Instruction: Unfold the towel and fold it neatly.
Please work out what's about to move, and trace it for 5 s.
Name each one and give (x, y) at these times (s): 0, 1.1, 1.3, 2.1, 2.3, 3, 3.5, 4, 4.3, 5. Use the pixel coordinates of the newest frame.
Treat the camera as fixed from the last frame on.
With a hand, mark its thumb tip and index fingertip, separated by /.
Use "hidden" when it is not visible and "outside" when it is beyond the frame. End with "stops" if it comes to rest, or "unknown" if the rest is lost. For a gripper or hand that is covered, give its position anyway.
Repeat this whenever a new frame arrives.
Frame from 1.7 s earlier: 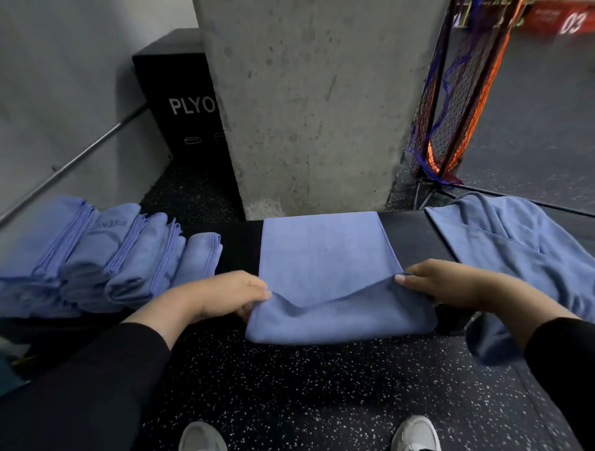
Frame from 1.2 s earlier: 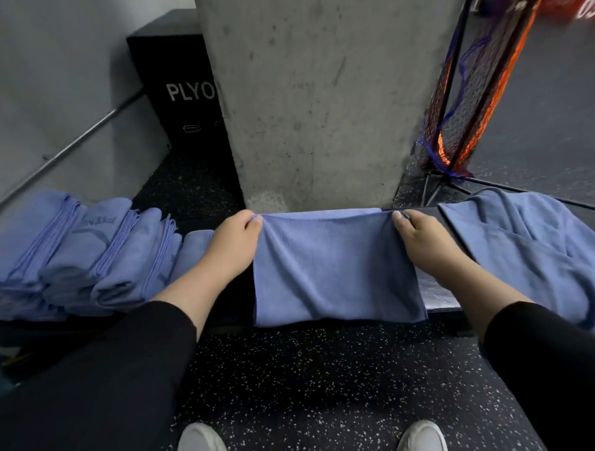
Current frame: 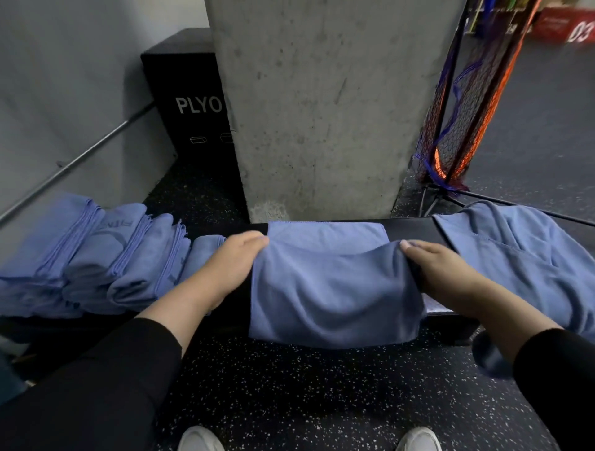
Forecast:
blue towel: (335, 286) (328, 300) (329, 298) (332, 299) (332, 298) (338, 263) (356, 292) (353, 335) (346, 248) (339, 257)
left hand: (268, 236)/(264, 255) (265, 245)/(261, 259) (259, 237)/(257, 251) (277, 244)/(280, 232) (275, 245)/(274, 246) (221, 188)/(226, 206) (105, 98)/(131, 138) (219, 230)/(223, 250) (257, 168)/(256, 164) (274, 263)/(259, 247)
right hand: (397, 244)/(387, 260) (385, 243)/(394, 260) (386, 233)/(391, 251) (374, 255)/(376, 241) (379, 256)/(380, 249) (447, 202)/(474, 206) outside (472, 241)/(511, 251) (404, 166)/(417, 169) (327, 287)/(324, 260)

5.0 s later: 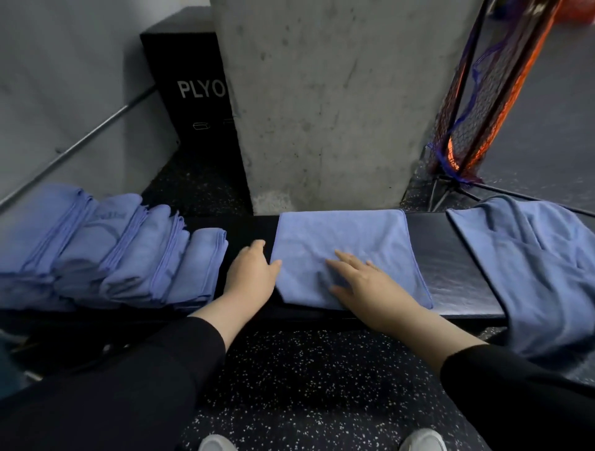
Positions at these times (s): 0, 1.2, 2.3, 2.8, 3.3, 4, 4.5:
blue towel: (346, 253) (347, 259) (351, 288) (345, 278) (346, 276) (339, 263) (342, 262)
left hand: (277, 258)/(261, 241) (296, 304)/(296, 284) (268, 271)/(272, 278) (273, 230)/(270, 216) (330, 276)/(332, 250) (312, 263)/(311, 241) (305, 293)/(314, 276)
right hand: (332, 285)/(330, 257) (398, 320)/(387, 283) (431, 264)/(429, 272) (403, 237)/(414, 224) (352, 276)/(360, 251) (337, 279)/(344, 283) (351, 257)/(347, 236)

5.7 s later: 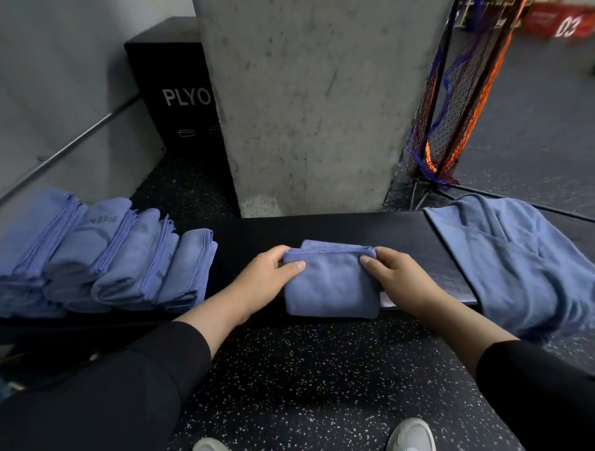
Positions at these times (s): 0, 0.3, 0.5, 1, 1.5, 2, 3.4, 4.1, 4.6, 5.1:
blue towel: (332, 281) (336, 269) (337, 273) (334, 276) (332, 269) (335, 271) (317, 247) (259, 266) (201, 245) (180, 248)
left hand: (302, 264)/(306, 262) (308, 246)/(297, 221) (311, 243)/(314, 222) (320, 274)/(316, 245) (319, 304)/(319, 265) (315, 266)/(305, 268) (300, 235)/(299, 250) (236, 232)/(243, 241) (153, 254)/(155, 259) (151, 279)/(165, 279)
right hand: (362, 257)/(362, 272) (364, 240)/(370, 252) (366, 235)/(375, 225) (348, 274)/(348, 248) (351, 294)/(347, 282) (351, 277)/(354, 257) (337, 265)/(341, 251) (261, 248)/(260, 242) (197, 227)/(210, 223) (183, 237)/(205, 255)

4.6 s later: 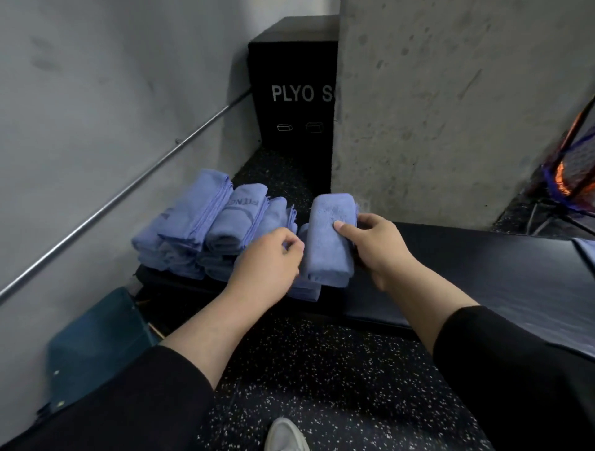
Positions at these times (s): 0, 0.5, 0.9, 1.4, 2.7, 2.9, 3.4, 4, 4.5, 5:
blue towel: (329, 240) (308, 239) (313, 230) (315, 238) stops
blue Yoga Fitness towel: (588, 251) (588, 251) (588, 251) (588, 251) outside outside outside (456, 262) (477, 276) (505, 276)
left hand: (300, 241)/(300, 247) (291, 264)/(297, 266) (307, 249)/(320, 235) (412, 239)/(409, 223) outside outside (526, 254)/(539, 262) (415, 226)/(431, 230) (449, 248)/(456, 222) (474, 239)/(469, 228)
right hand: (334, 222)/(341, 219) (314, 229)/(331, 250) (340, 230)/(334, 238) (449, 240)/(447, 234) outside outside (540, 223)/(552, 232) (437, 258)/(440, 263) (469, 261)/(470, 257) (493, 241)/(487, 245)

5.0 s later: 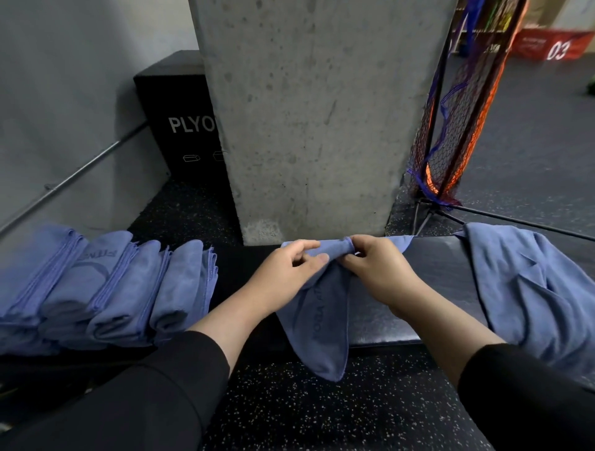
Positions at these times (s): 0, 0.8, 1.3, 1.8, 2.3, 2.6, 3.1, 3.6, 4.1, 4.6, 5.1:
blue Yoga Fitness towel: (325, 293) (312, 264) (314, 187) (329, 230) (328, 328) (337, 337) (324, 299) (326, 317) (337, 304) (329, 302) (337, 316)
left hand: (323, 256)/(323, 246) (244, 201)/(250, 215) (237, 162)/(244, 168) (242, 214)/(236, 224) (258, 324)/(240, 336) (255, 307)/(257, 317) (271, 265)/(264, 277) (270, 295)/(259, 306) (258, 247)/(261, 259) (271, 269)/(264, 283) (268, 265)/(261, 280)
right hand: (341, 255)/(336, 259) (367, 270)/(379, 277) (390, 144)/(381, 149) (415, 234)/(407, 235) (403, 310)/(422, 330) (405, 279)/(401, 298) (373, 262)/(383, 284) (371, 292)/(380, 309) (409, 246)/(407, 272) (376, 261)/(385, 282) (399, 259)/(392, 277)

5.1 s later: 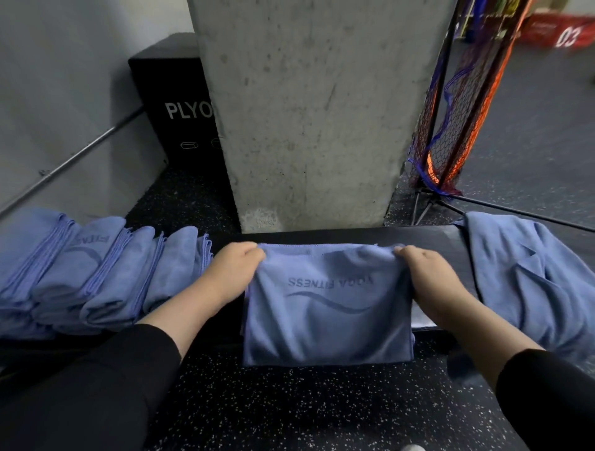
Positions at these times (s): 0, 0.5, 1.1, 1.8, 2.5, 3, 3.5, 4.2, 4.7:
blue Yoga Fitness towel: (330, 303) (323, 306) (323, 308) (326, 306) (337, 312) (342, 357) (321, 292) (320, 279) (319, 280)
left hand: (263, 252)/(255, 267) (260, 251)/(256, 263) (255, 248)/(262, 234) (268, 256)/(253, 257) (161, 187)/(178, 197) (229, 261)/(237, 274) (300, 301)/(301, 280) (301, 288)/(300, 265) (286, 333)/(285, 306)
right hand: (396, 247)/(388, 266) (371, 247)/(379, 259) (364, 249)/(370, 239) (383, 256)/(400, 258) (531, 179)/(528, 184) (438, 245)/(432, 251) (333, 289)/(341, 268) (341, 284)/(342, 275) (399, 339)/(393, 323)

